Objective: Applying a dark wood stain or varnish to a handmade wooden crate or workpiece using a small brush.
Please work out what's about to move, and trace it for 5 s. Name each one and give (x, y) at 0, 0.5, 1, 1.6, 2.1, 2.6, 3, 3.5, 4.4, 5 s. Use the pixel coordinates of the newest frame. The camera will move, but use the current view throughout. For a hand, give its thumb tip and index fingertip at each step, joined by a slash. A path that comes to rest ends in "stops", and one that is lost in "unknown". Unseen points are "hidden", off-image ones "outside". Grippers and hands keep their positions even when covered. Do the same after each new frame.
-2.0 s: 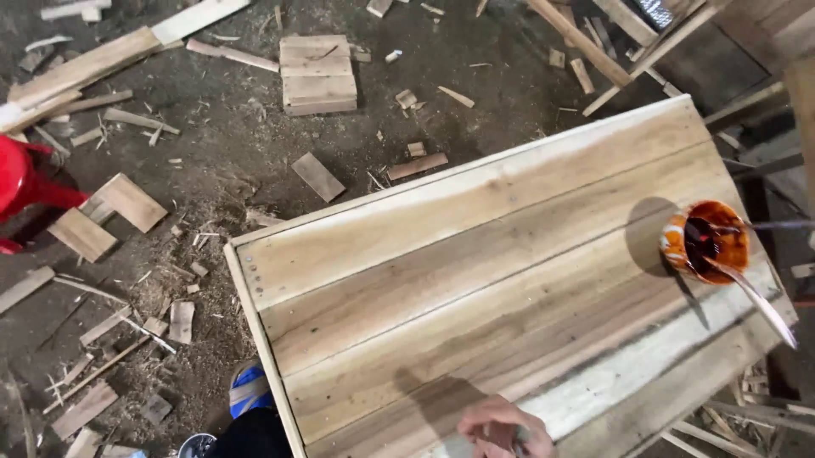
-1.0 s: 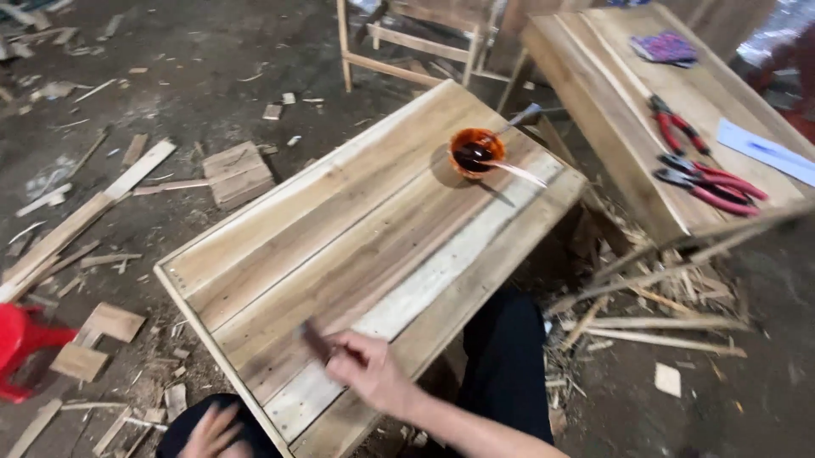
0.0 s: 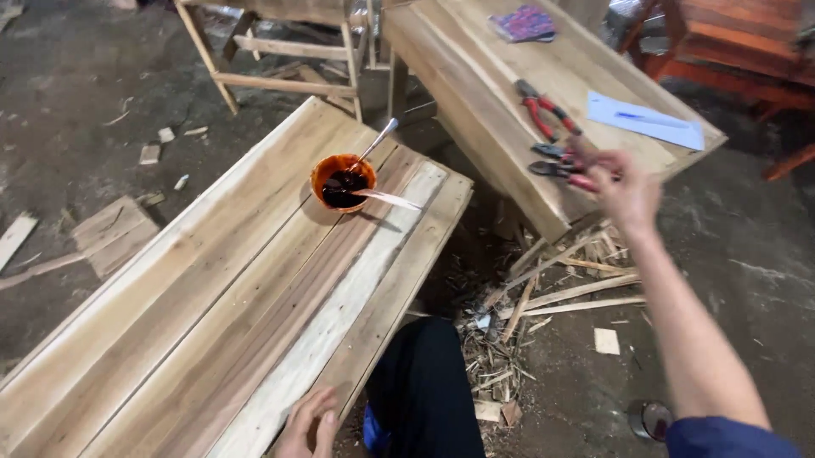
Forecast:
folded brown sandpaper: (585, 153) (599, 132) (599, 132) (599, 132) (599, 132) (599, 132) hidden hidden hidden hidden
orange-stained cup: (344, 183) (344, 183) (344, 183) (344, 183) (344, 183) (357, 186) (234, 271) (172, 350) (127, 361) (127, 361)
small pale-handled brush: (386, 198) (386, 198) (382, 197) (387, 193) (409, 200) (405, 200) (303, 270) (226, 341) (213, 343) (213, 353)
metal spoon: (372, 146) (372, 146) (372, 146) (372, 146) (372, 146) (372, 146) (372, 146) (372, 146) (221, 304) (219, 320)
left hand: (332, 418)/(331, 397) (302, 341)/(310, 328) (178, 398)/(187, 380) (238, 327)/(243, 311) (306, 189)/(308, 185) (327, 176)/(328, 171) (201, 263)/(208, 250) (155, 322)/(151, 317) (144, 342)/(139, 346) (139, 359)/(138, 359)
right hand: (596, 172)/(594, 155) (536, 177)/(542, 145) (399, 195)/(396, 189) (400, 188)/(397, 188) (424, 190)/(420, 192) (423, 189)/(419, 192) (323, 259)/(320, 256) (238, 331)/(243, 328) (233, 332)/(228, 336) (223, 334)/(224, 340)

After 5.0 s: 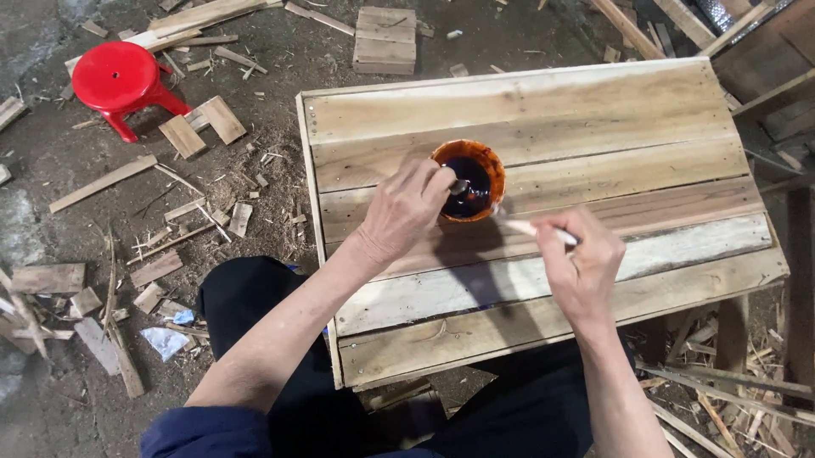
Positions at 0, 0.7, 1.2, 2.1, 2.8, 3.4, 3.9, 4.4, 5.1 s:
small pale-handled brush: (522, 225) (496, 213) (504, 217) (504, 202) (517, 213) (526, 219) (528, 206) (521, 202) (541, 202)
metal spoon: (457, 187) (441, 200) (418, 208) (420, 202) (426, 199) (428, 200) (429, 193) (450, 186) (434, 189)
left hand: (443, 177)/(447, 177) (439, 179)/(444, 188) (435, 205)/(437, 207) (428, 201)/(430, 209) (425, 194)/(436, 203) (425, 194)/(436, 203) (441, 194)/(438, 200) (453, 193)/(460, 192) (436, 188)/(434, 196)
right hand: (538, 217)/(530, 222) (513, 210)/(507, 216) (522, 210)/(515, 217) (518, 202)/(511, 210) (529, 205)/(523, 213) (536, 209)/(528, 217) (546, 200)/(537, 205) (546, 203)/(534, 201) (562, 204)/(552, 202)

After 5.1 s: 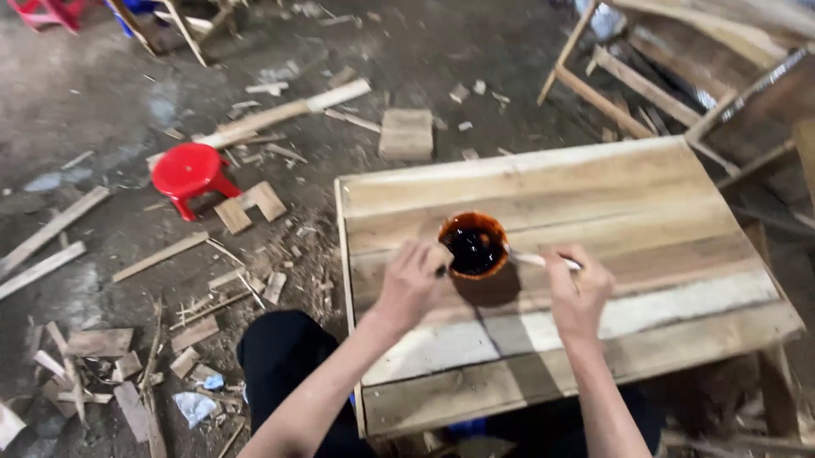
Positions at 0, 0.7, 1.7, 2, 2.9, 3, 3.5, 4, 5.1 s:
small pale-handled brush: (531, 258) (501, 267) (519, 274) (524, 268) (485, 295) (501, 287) (482, 298) (499, 288) (483, 291)
metal spoon: (444, 260) (442, 258) (425, 241) (433, 252) (419, 241) (420, 242) (414, 242) (413, 245) (418, 248)
left hand: (442, 257)/(440, 263) (440, 250)/(440, 260) (431, 242)/(425, 240) (439, 252)/(437, 251) (421, 234)/(416, 239) (420, 235)/(416, 240) (415, 236)/(408, 240) (417, 239)/(411, 244) (419, 242)/(420, 251)
right hand: (549, 258)/(540, 257) (518, 265)/(514, 269) (532, 266)/(527, 271) (542, 267)/(532, 272) (504, 305)/(495, 302) (515, 301)/(507, 299) (501, 316)/(496, 310) (507, 308)/(501, 302) (497, 314)/(493, 306)

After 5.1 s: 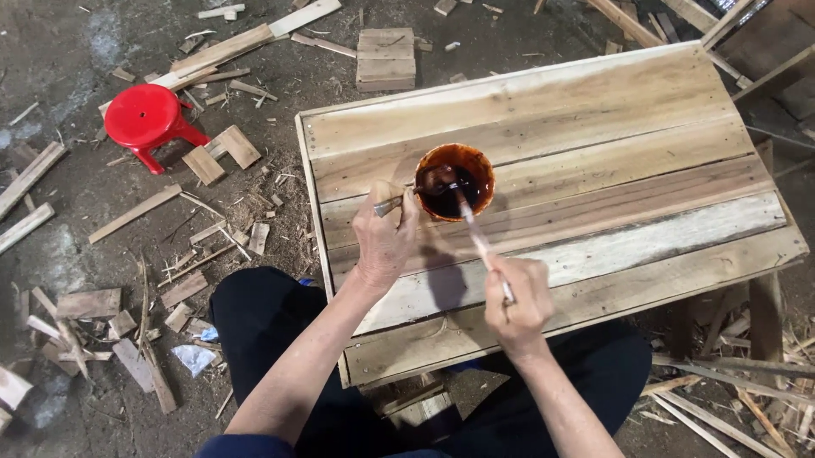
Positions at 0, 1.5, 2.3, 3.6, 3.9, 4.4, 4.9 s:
small pale-handled brush: (480, 242) (487, 240) (528, 230) (505, 239) (523, 231) (495, 244) (516, 239)
metal spoon: (407, 195) (412, 200) (429, 218) (434, 228) (431, 231) (434, 228) (438, 225)
left hand: (409, 189)/(410, 198) (415, 193)/(415, 197) (431, 222)/(438, 224) (433, 238)/(433, 246) (432, 237)/(429, 246) (435, 230)/(436, 237) (440, 226)/(444, 231)
right hand: (495, 266)/(490, 258) (499, 267)/(493, 260) (552, 249)/(543, 243) (529, 252)/(521, 244) (537, 247)/(530, 239) (519, 259)/(513, 252) (530, 256)/(524, 247)

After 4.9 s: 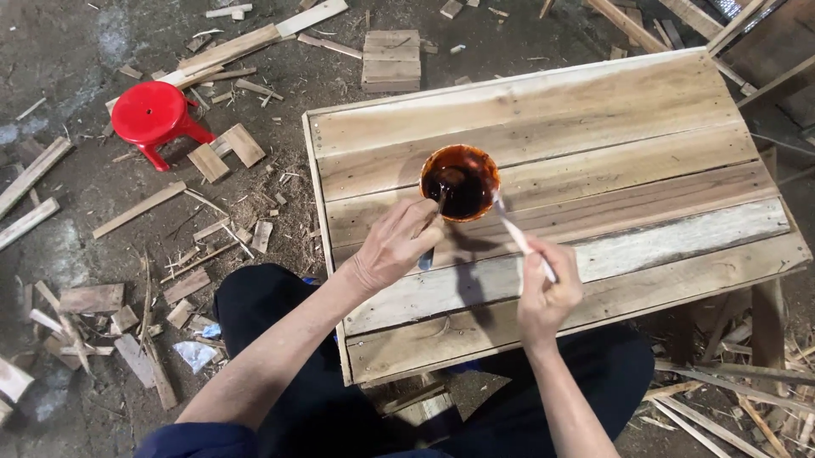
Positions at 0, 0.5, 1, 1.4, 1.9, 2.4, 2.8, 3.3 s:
small pale-handled brush: (516, 234) (523, 228) (517, 236) (506, 225) (490, 215) (490, 214) (502, 220) (495, 212)
metal spoon: (437, 219) (438, 220) (433, 214) (442, 223) (422, 214) (422, 208) stops
left hand: (438, 221)/(443, 225) (441, 224)/(445, 225) (441, 219)/(438, 224) (445, 224)/(444, 226) (425, 208)/(423, 215) stops
right hand: (529, 251)/(523, 243) (536, 244)/(529, 237) (536, 251)/(528, 242) (521, 245)/(516, 235) (501, 223)/(493, 221) (510, 214)/(502, 216) (514, 217)/(506, 220) (510, 212)/(501, 214)

